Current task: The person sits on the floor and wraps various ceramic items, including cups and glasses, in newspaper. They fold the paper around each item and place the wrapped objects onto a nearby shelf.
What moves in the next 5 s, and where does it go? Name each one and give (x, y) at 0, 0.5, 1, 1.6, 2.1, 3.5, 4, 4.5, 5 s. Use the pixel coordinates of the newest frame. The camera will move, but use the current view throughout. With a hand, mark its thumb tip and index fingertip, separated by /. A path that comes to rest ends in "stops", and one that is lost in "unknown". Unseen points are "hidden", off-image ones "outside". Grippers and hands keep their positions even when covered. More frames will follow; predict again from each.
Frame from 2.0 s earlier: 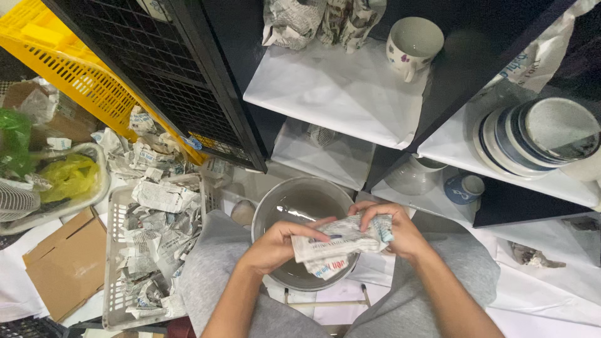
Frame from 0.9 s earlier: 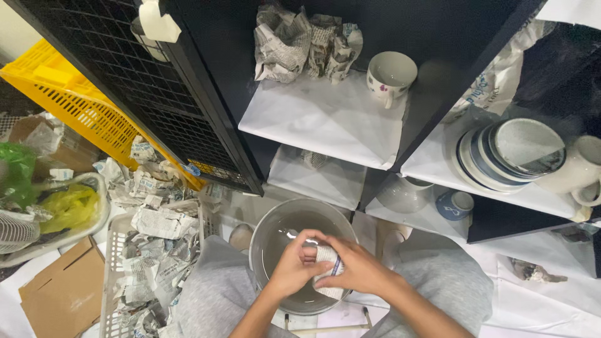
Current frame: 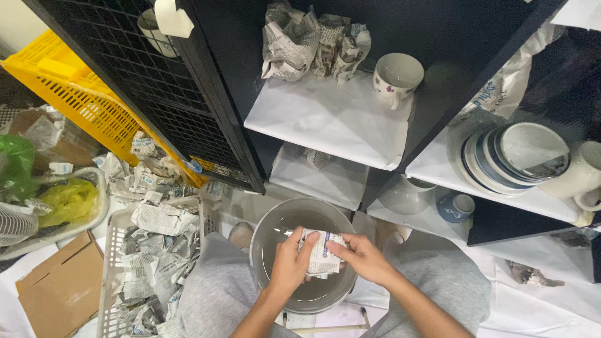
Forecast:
newspaper sheet with purple and red print: (321, 253) (321, 240) (311, 240) (309, 246) (260, 258) (170, 263) hidden hidden hidden
newspaper wrapping with blue print: (351, 53) (351, 53) (351, 53) (351, 53) (351, 53) (351, 53) (351, 53) (355, 65) (345, 70)
left hand: (315, 237)/(315, 246) (309, 232)/(312, 235) (304, 231)/(309, 225) (303, 227)/(304, 232) (256, 242)/(255, 239) (187, 258)/(168, 251) (228, 189)/(227, 177) (356, 95)/(349, 51) (342, 63)/(335, 53)
right hand: (331, 245)/(325, 250) (327, 233)/(324, 221) (320, 218)/(317, 228) (310, 214)/(322, 226) (309, 217)/(312, 234) (274, 279)/(277, 277) (294, 261)/(299, 258) (306, 257)/(309, 253) (314, 254)/(316, 251)

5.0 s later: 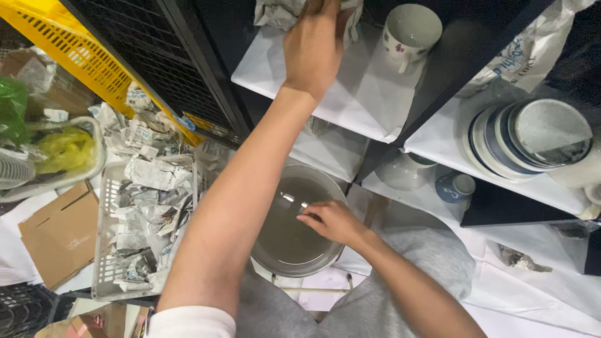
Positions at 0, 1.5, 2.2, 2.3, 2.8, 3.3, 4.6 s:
newspaper wrapping with blue print: (347, 19) (308, 275) (311, 274) (311, 276) (317, 263) (318, 268) (329, 262)
left hand: (345, 11)/outside (309, 276)/(317, 268) (302, 271)/(308, 262) (301, 269)/(311, 261) (311, 274)/(314, 257) (299, 261)/(312, 253) (300, 262)/(308, 250)
right hand: (302, 220)/(304, 217) (317, 281)/(316, 267) (325, 270)/(326, 261) (323, 274)/(323, 262) (335, 261)/(330, 255) (343, 263)/(337, 254) (363, 252)/(364, 236)

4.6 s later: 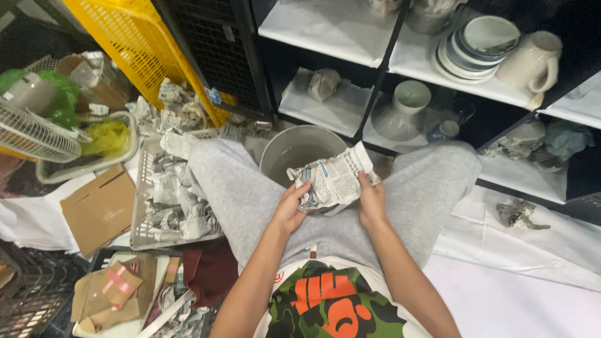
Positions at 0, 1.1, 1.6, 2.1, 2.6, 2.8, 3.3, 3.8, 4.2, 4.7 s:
newspaper wrapping with blue print: (333, 180) (320, 176) (324, 183) (320, 186) (321, 189) (314, 191) (316, 194) (318, 198) stops
clear stemmed glass: hidden hidden hidden (321, 186) (323, 186) (321, 184) (364, 93) (357, 34) (365, 20) (372, 18)
left hand: (308, 181)/(315, 176) (309, 182)/(318, 177) (311, 187)/(315, 180) (312, 193)/(311, 177) (317, 195)/(314, 178) (312, 188)/(313, 180) (311, 187)/(309, 182) (315, 191)/(314, 190) stops
right hand: (361, 170)/(361, 164) (312, 204)/(320, 199) (318, 201)/(323, 198) (320, 202)/(324, 202) (319, 204)/(322, 200) (320, 205)/(323, 196) (346, 116)/(355, 103) (341, 49)/(356, 39) (354, 35)/(366, 27) (344, 50)/(377, 28)

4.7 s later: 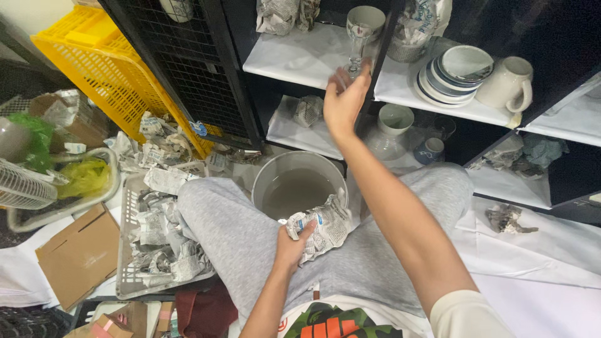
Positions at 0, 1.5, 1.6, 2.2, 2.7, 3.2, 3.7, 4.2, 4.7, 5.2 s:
newspaper wrapping with blue print: (321, 227) (323, 225) (310, 225) (326, 214) (325, 228) (310, 235) (316, 233) (320, 224) (322, 216) (322, 214)
left hand: (314, 224)/(313, 223) (312, 224)/(310, 221) (307, 222)/(306, 217) (284, 221)/(297, 206) (322, 239)/(326, 230) (286, 214)/(305, 214) (309, 226)/(307, 215) (309, 225)/(305, 208) (316, 231)/(297, 200) (307, 225)/(298, 207)
right hand: (331, 80)/(362, 59) (318, 145)/(328, 122) (316, 181)/(325, 161) (349, 217)/(345, 200) (334, 216)/(330, 213) (340, 243)/(325, 240) (344, 223)/(337, 229) (336, 227)/(337, 209) (334, 217)/(335, 196) (333, 222)/(335, 195)

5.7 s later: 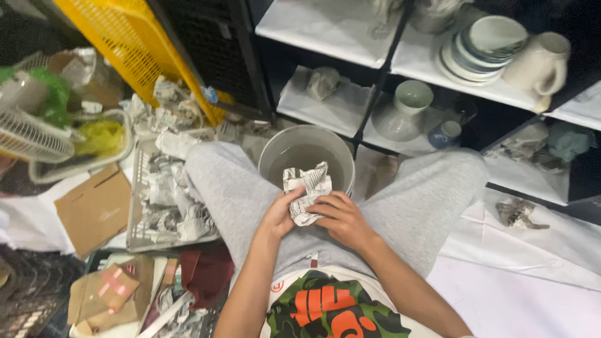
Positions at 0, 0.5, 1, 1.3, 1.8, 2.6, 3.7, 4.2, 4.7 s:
newspaper wrapping with blue print: (307, 192) (318, 201) (322, 196) (322, 196) (327, 202) (315, 198) (173, 185) (174, 213) hidden
left hand: (297, 186)/(309, 181) (315, 201)/(324, 196) (316, 198)/(324, 191) (315, 196)/(322, 191) (317, 192)/(328, 190) (315, 192)/(317, 187) (177, 196)/(169, 189) (180, 215)/(180, 208) (186, 164)/(177, 156)
right hand: (325, 224)/(319, 222) (329, 200)/(330, 188) (332, 195)/(342, 174) (336, 191)/(336, 182) (339, 184)/(327, 185) (322, 197)/(324, 184) (310, 159)/(306, 155) (299, 181)/(295, 179) (329, 54)/(332, 49)

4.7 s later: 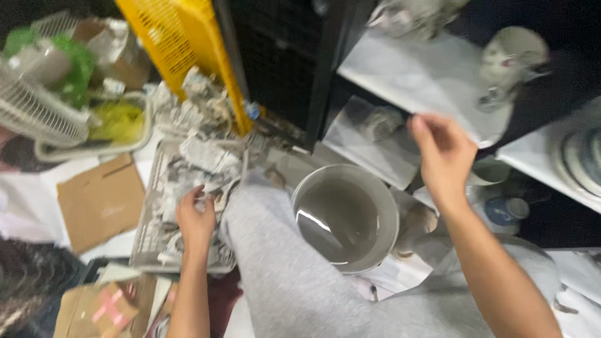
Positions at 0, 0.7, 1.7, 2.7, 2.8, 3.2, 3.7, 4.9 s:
newspaper-wrapped bundle with red marks: (441, 15) (436, 31) (412, 278) (393, 289) (391, 290) (385, 293) (388, 297) (371, 280)
left hand: (209, 198)/(201, 187) (371, 269)/(374, 259) (378, 296)/(372, 258) (369, 290)/(367, 271) (364, 280)/(367, 273) (358, 271)/(363, 270) (368, 287)/(382, 296) (351, 262)/(362, 263)
right hand: (416, 125)/(418, 118) (437, 26)/(464, 7) (405, 279)/(419, 269) (389, 287)/(388, 269) (389, 290)/(387, 270) (392, 302)/(388, 277) (392, 302)/(391, 278) (384, 305)/(386, 271)

